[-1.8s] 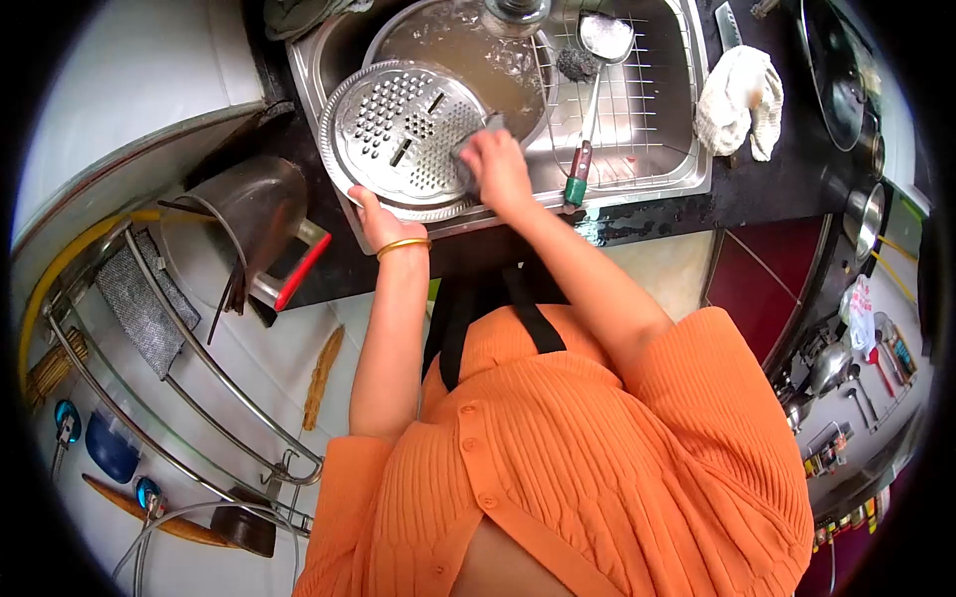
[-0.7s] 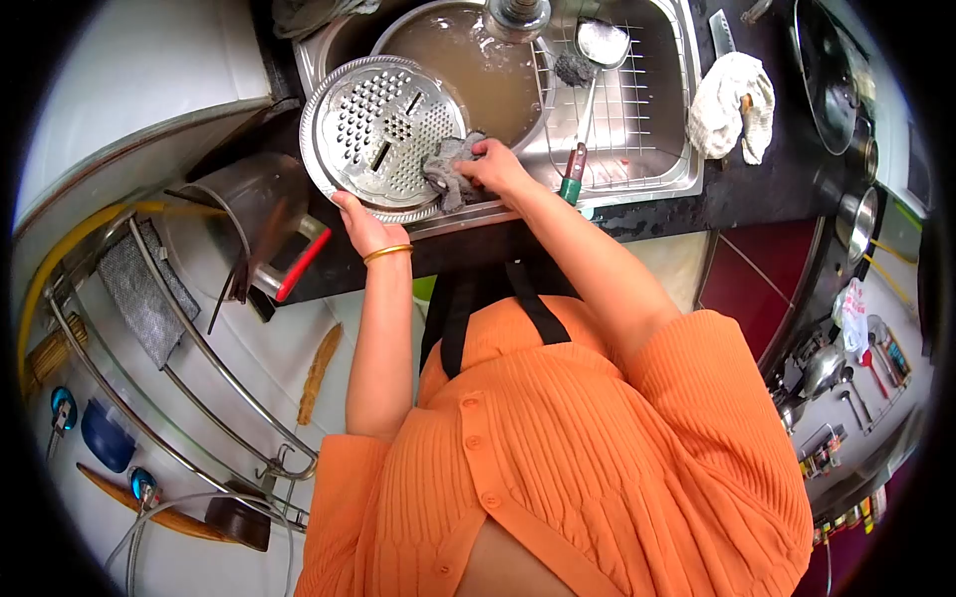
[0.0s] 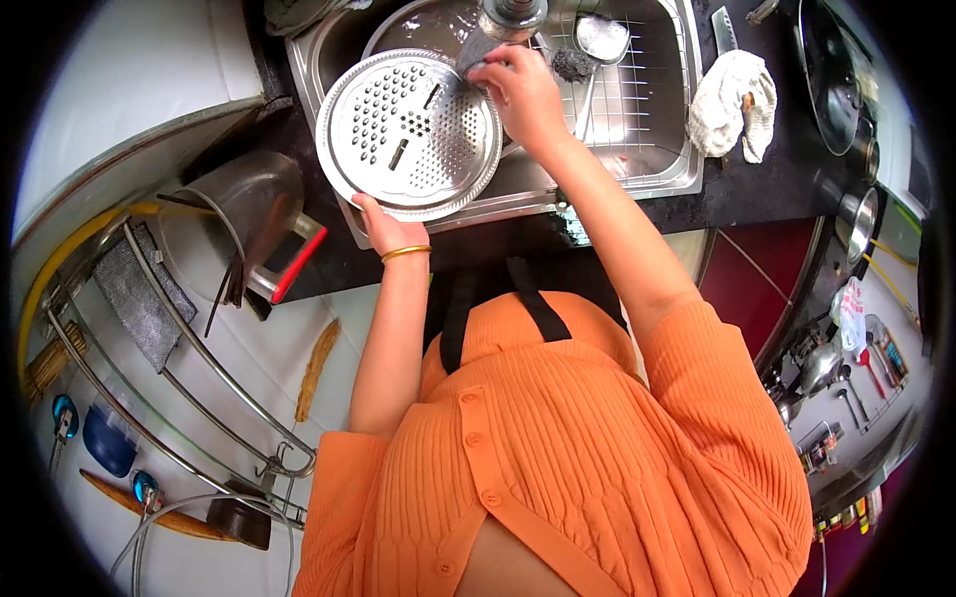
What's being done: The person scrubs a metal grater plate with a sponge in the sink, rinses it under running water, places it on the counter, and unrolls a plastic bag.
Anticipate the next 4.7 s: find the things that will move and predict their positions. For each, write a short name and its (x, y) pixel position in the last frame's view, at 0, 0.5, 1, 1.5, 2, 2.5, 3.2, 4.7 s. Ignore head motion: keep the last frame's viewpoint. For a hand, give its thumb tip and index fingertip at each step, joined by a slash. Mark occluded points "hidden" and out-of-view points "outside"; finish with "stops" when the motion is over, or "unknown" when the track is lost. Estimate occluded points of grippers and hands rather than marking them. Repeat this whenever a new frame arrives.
round metal grater plate: (408, 133) (425, 130) (436, 129) (432, 129) (429, 129) (434, 134) (433, 133) (423, 147)
dark gray scouring cloth: (478, 60) (475, 150) (470, 163) (488, 150) (495, 137) (445, 125) (401, 132) (372, 95)
left hand: (355, 192)/(371, 167) (371, 184)/(389, 161) (370, 183)/(397, 160) (368, 172)/(397, 145) (366, 174)/(395, 145) (363, 171)/(382, 153) (349, 189)/(379, 168) (358, 184)/(383, 174)
right hand: (492, 77)/(477, 71) (460, 192)/(448, 179) (437, 202)/(443, 186) (466, 180)/(475, 168) (467, 162)/(476, 152) (419, 167)/(420, 155) (394, 193)/(393, 180) (367, 96)/(373, 90)

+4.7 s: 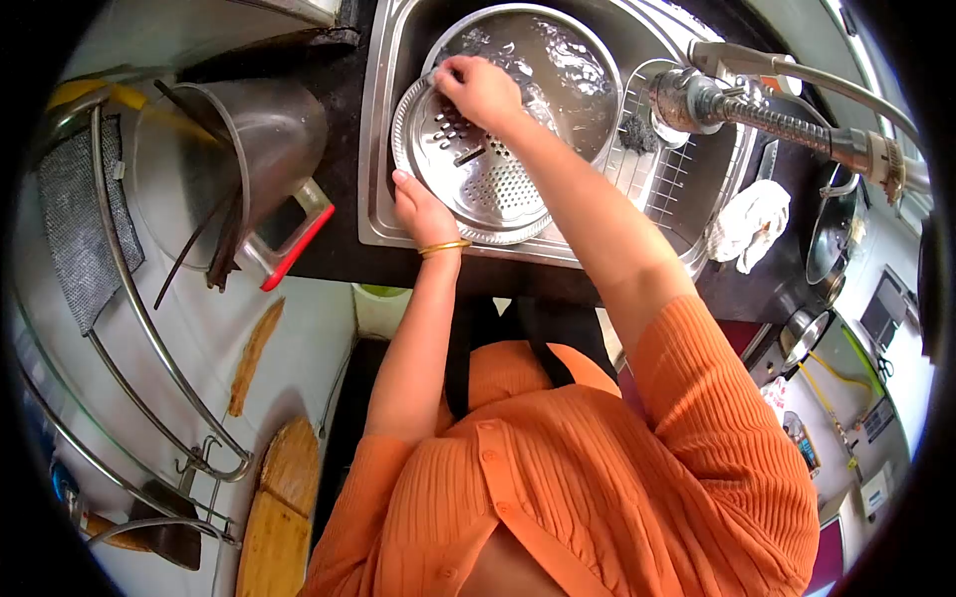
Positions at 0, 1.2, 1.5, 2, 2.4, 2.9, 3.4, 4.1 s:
round metal grater plate: (478, 158) (489, 156) (488, 157) (486, 141) (488, 144) (490, 150) (485, 132) (484, 132)
dark gray scouring cloth: (445, 78) (469, 59) (460, 63) (470, 80) (463, 82) (475, 67) (460, 107) (498, 130)
left hand: (395, 170)/(417, 168) (407, 161)/(414, 163) (409, 154)/(422, 139) (393, 132)/(412, 130) (401, 139)/(411, 145) (405, 140)/(411, 152) (399, 142)/(411, 147) (397, 143)/(409, 148)
right hand: (442, 76)/(445, 72) (459, 72)/(460, 70) (465, 77)/(463, 72) (435, 132)/(431, 115) (425, 131)/(423, 117) (433, 84)/(435, 75) (430, 159)/(433, 147) (457, 183)/(461, 172)

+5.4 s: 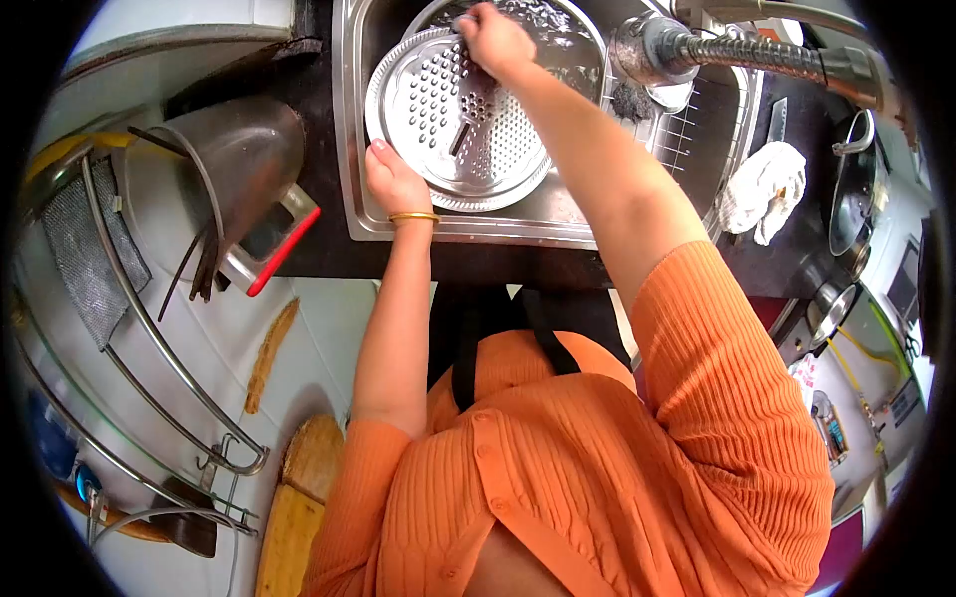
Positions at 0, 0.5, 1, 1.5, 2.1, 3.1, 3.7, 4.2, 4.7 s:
dark gray scouring cloth: (466, 25) (489, 136) (480, 110) (481, 89) (483, 94) (489, 114) (520, 124) (510, 123) (488, 118)
right hand: (463, 24)/(473, 19) (435, 178)/(447, 163) (437, 164)/(444, 154) (442, 121)/(452, 115) (437, 144)/(446, 137) (434, 157)/(445, 148) (486, 183)/(491, 173) (458, 173)/(465, 162) (432, 158)/(442, 149)

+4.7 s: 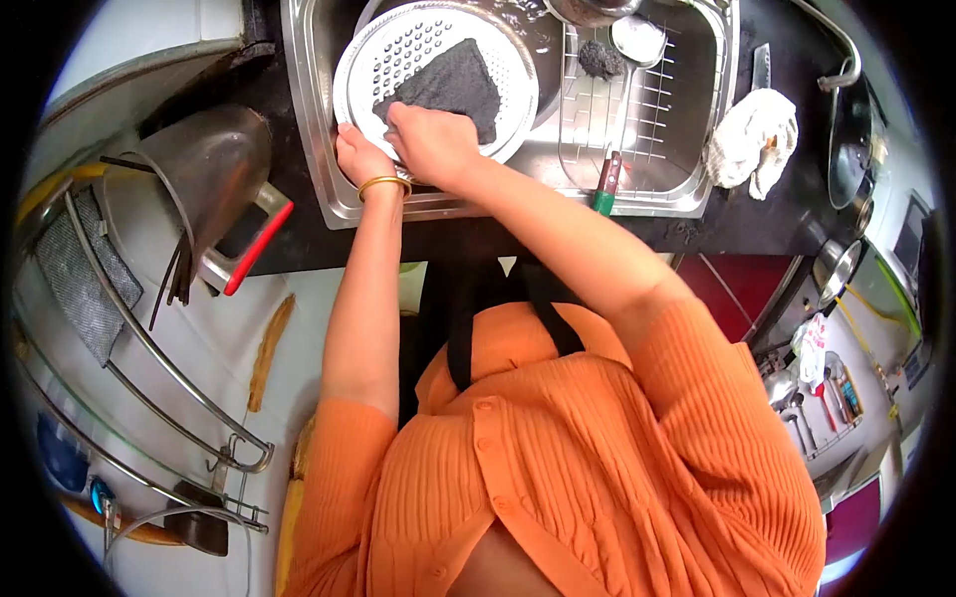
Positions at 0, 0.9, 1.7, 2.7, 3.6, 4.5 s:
round metal grater plate: (435, 93) (422, 81) (417, 85) (389, 82) (388, 74) (396, 78)
dark gray scouring cloth: (447, 91) (506, 48) (409, 68) (359, 32) outside outside
left hand: (339, 126)/(359, 119) (374, 137)/(366, 126) (304, 97)/(339, 76) (295, 102)/(320, 83) (311, 94)/(318, 95) (322, 94)/(326, 93)
right hand: (394, 138)/(403, 129) (488, 73)/(500, 65) (367, 128)/(363, 109) (323, 94)/(328, 77) (339, 29)/(338, 22) outside

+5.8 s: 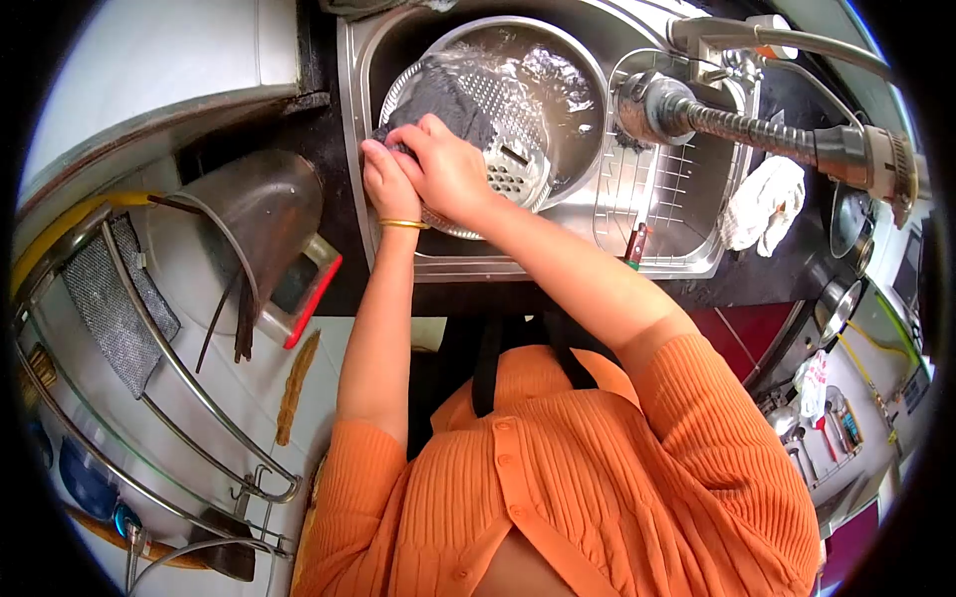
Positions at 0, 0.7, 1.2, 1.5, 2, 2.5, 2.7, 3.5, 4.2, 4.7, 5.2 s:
dark gray scouring cloth: (439, 109) (456, 70) (476, 84) (475, 58) (485, 78) (501, 62) (497, 79) (469, 87) (455, 78) (470, 58) (453, 94)
left hand: (367, 138)/(393, 142) (379, 143)/(392, 151) (385, 143)/(396, 148) (390, 143)/(396, 150) (389, 147)/(395, 154) (396, 154)/(398, 159) (413, 198)/(403, 191) (367, 155)/(383, 146) (378, 150)/(397, 146) (392, 153)/(404, 158) (397, 150)/(400, 152)
right hand: (393, 158)/(400, 146) (445, 62)/(450, 58) (427, 96)/(437, 84) (444, 76)/(448, 67) (443, 85)/(448, 76) (488, 63)/(497, 51) (484, 71)/(492, 59) (423, 107)/(429, 97) (413, 99)/(418, 90) (443, 67)/(451, 60) (410, 134)/(412, 125)

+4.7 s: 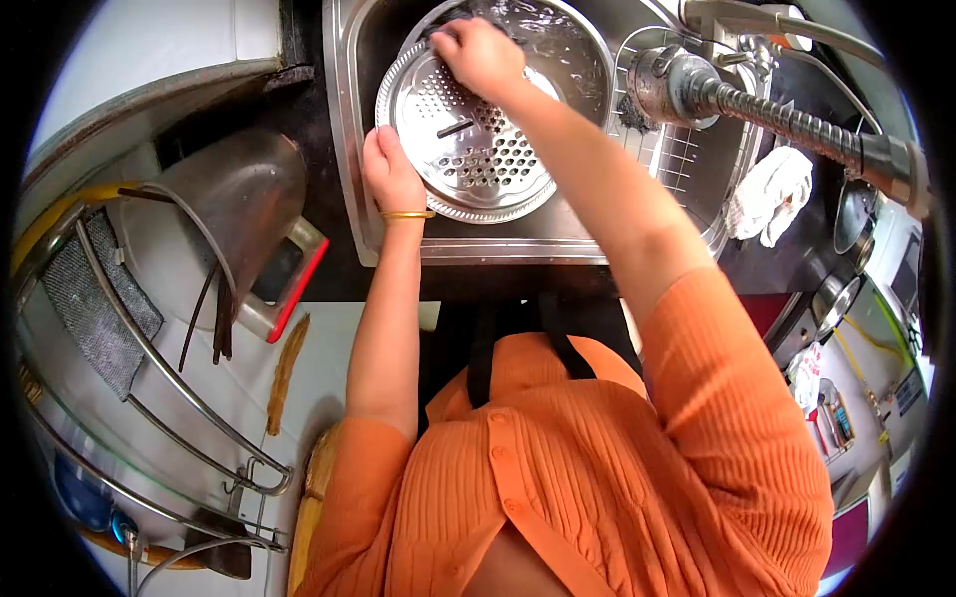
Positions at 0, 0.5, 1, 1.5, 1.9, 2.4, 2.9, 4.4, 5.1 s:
round metal grater plate: (469, 130) (476, 125) (478, 126) (478, 131) (475, 121) (470, 123) (469, 121) (460, 94) (461, 103)
dark gray scouring cloth: (466, 30) (447, 66) (445, 66) (485, 57) (472, 109) (530, 46) (484, 92) (487, 20) (488, 15)
left hand: (381, 129)/(394, 134) (387, 126)/(390, 128) (387, 128)/(396, 132) (389, 134)/(399, 143) (381, 131)/(394, 137) (390, 147)/(378, 127) (353, 84)/(387, 85) (392, 92)/(399, 104) (388, 100)/(396, 111)
right hand: (437, 38)/(446, 32) (400, 109)/(402, 99) (406, 95)/(406, 86) (453, 72)/(453, 61) (428, 158)/(431, 145) (510, 34)/(522, 28) (434, 143)/(433, 128) (433, 43)/(430, 30) (458, 17)/(454, 10)

